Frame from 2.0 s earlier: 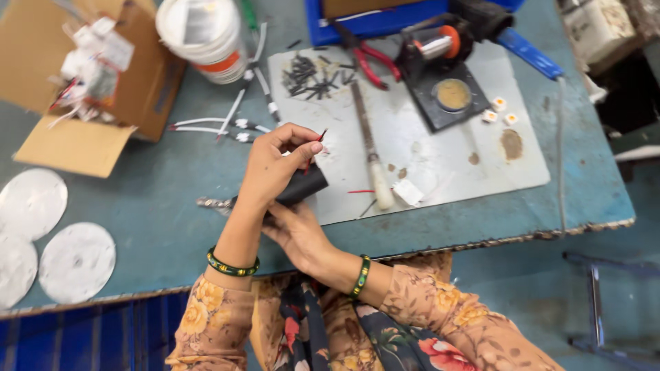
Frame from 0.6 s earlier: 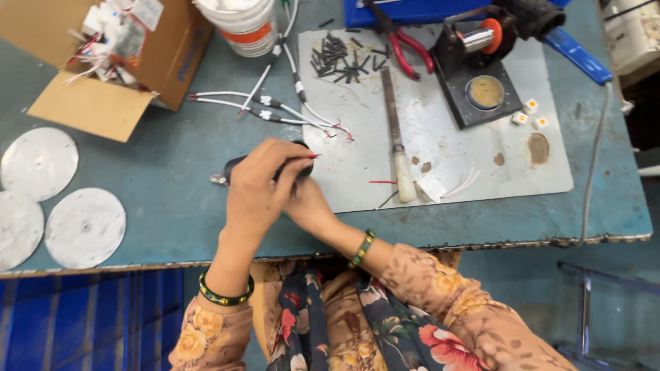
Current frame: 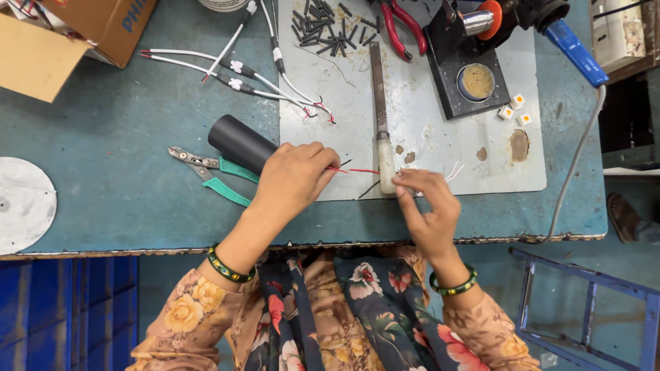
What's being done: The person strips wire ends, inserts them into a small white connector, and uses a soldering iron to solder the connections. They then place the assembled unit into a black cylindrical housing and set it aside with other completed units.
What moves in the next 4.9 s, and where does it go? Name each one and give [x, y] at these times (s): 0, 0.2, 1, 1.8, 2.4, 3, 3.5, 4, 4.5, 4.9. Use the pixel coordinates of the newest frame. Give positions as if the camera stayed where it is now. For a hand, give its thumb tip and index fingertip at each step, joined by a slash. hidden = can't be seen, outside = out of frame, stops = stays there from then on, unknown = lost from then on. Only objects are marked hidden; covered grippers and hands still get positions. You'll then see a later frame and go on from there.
black cylindrical housing: [262, 157] [258, 155] [258, 159] [251, 149] [257, 150] stops
blue soldering iron: [560, 34] [560, 34] [560, 34] [560, 34] [560, 34] [560, 25] [505, 90] [439, 73] [436, 76] [432, 78]
left hand: [336, 172]/[332, 166] [333, 174]/[332, 167] [325, 192]/[332, 185] [326, 176]/[325, 173] [325, 176]/[331, 175] stops
right hand: [398, 188]/[398, 181] [402, 176]/[403, 169] [403, 182]/[406, 178] [365, 186]/[364, 183] [455, 132]/[467, 125] [570, 28]/[575, 26] [535, 91]/[531, 88] [448, 68]/[449, 68] [444, 70]/[446, 71] [441, 73]/[443, 73]

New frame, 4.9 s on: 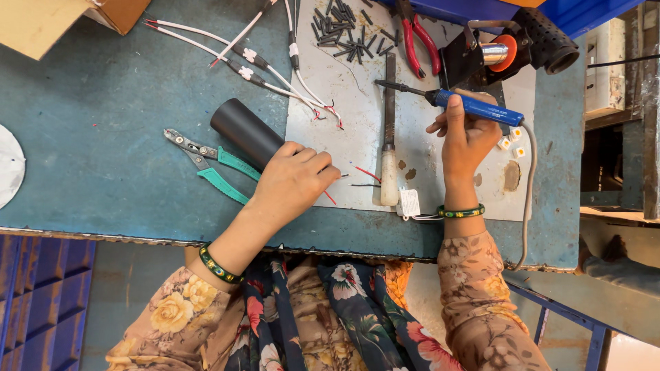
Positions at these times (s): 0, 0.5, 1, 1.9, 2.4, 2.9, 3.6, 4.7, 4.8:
blue soldering iron: [449, 100] [449, 102] [448, 103] [433, 103] [452, 80] [445, 83] [441, 82] [458, 96] [458, 109]
right hand: [456, 96]/[456, 95] [456, 99]/[459, 97] [456, 101]/[460, 97] [427, 99]/[438, 92] [448, 72]/[455, 66] [449, 73]/[452, 73] [445, 73]/[449, 72] [487, 87]/[478, 92] [492, 100]/[481, 107]

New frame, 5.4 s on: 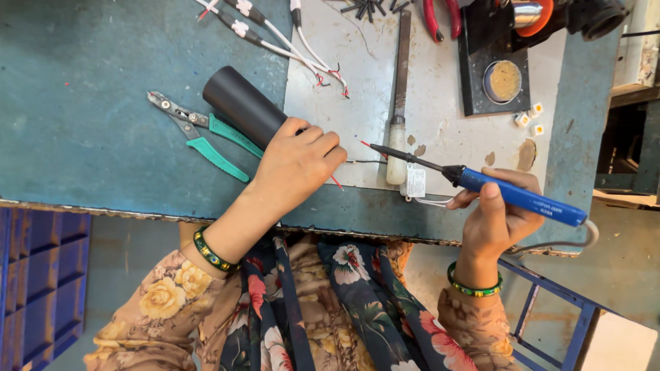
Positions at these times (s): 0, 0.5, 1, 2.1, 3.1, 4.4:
blue soldering iron: [474, 180] [447, 200] [441, 199] [449, 198] [438, 196] [458, 191]
right hand: [492, 183]/[491, 176] [450, 204]/[461, 192] [439, 200]/[451, 190] [451, 199]/[462, 188] [436, 197]/[448, 188] [461, 194]/[472, 188]

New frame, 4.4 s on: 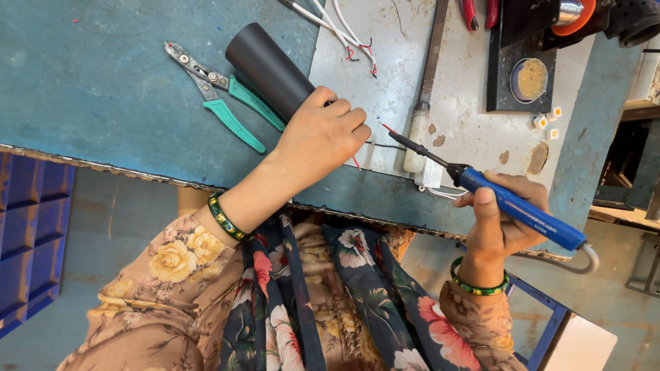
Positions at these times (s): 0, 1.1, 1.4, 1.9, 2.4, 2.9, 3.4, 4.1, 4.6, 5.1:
blue soldering iron: [481, 184] [496, 183] [501, 186] [506, 182] [505, 145] [496, 84] [492, 81] [490, 77] [487, 81] [503, 124]
left hand: [353, 136]/[352, 138] [349, 143]/[352, 139] [347, 165]/[359, 148] [368, 140]/[356, 126] [367, 120]/[362, 114] [354, 107]/[356, 110] stops
right hand: [486, 188]/[494, 183] [507, 186]/[509, 182] [513, 191]/[515, 185] [523, 186]/[519, 180] [541, 150]/[524, 144] [522, 91]/[511, 84] [518, 86]/[507, 79] [517, 80]/[504, 73] [519, 85]/[503, 77] [546, 128]/[525, 123]

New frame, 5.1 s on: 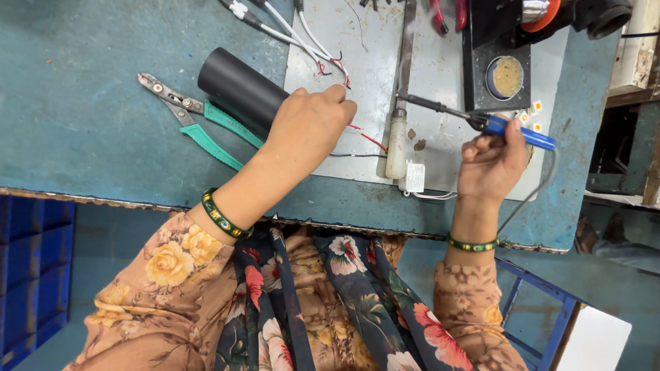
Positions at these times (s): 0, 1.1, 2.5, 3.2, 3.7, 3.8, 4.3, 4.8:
blue soldering iron: [481, 123] [454, 164] [447, 162] [451, 162] [441, 163] [439, 164] [448, 166] [483, 160]
right hand: [521, 123]/[501, 120] [464, 166]/[470, 158] [455, 162]/[462, 154] [455, 161]/[464, 153] [441, 163]/[454, 153] [440, 165]/[453, 154] [447, 166]/[459, 156] [502, 166]/[504, 154]

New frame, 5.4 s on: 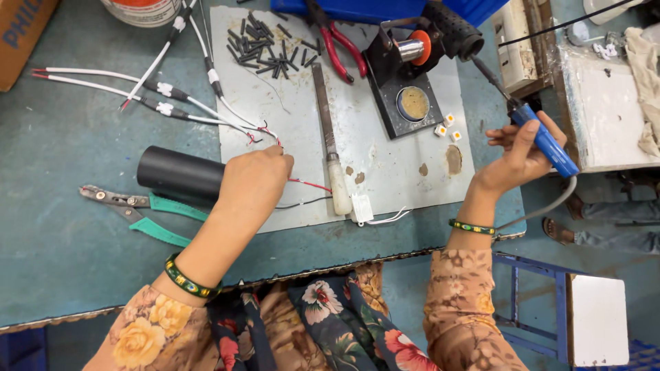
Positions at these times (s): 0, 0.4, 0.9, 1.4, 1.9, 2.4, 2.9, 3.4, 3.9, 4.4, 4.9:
black cylindrical housing: [198, 179] [201, 180] [201, 184] [203, 180] [214, 223] [204, 259] [184, 281] [189, 279] [192, 280] [208, 277] [214, 266]
small white connector module with wires: [362, 208] [362, 208] [363, 210] [363, 212] [369, 243] [356, 253] [381, 257] [396, 243] [396, 240] [390, 235] [387, 230]
blue soldering iron: [523, 114] [478, 61] [470, 71] stops
metal file with white handle: [330, 140] [330, 140] [330, 140] [330, 140] [312, 149] [302, 152] stops
green-handled wire stripper: [139, 211] [139, 211] [139, 211] [139, 211] [135, 225] [131, 230] stops
left hand: [279, 169]/[279, 174] [279, 169]/[280, 173] [281, 175]/[282, 173] [253, 229]/[258, 171] [267, 235]/[258, 192] [256, 247]/[247, 239] [220, 259]/[246, 268] [218, 251]/[241, 265] [216, 259]/[243, 263] [220, 302]/[251, 260] [231, 291]/[252, 242]
right hand: [537, 123]/[540, 114] [476, 64]/[490, 58] [332, 219]/[341, 180] [346, 225]/[357, 189] [366, 224]/[354, 224] [352, 251]/[334, 246] [374, 240]/[351, 263] [388, 227]/[371, 252] [388, 225]/[370, 249] [383, 237]/[368, 236] [381, 229]/[366, 223]

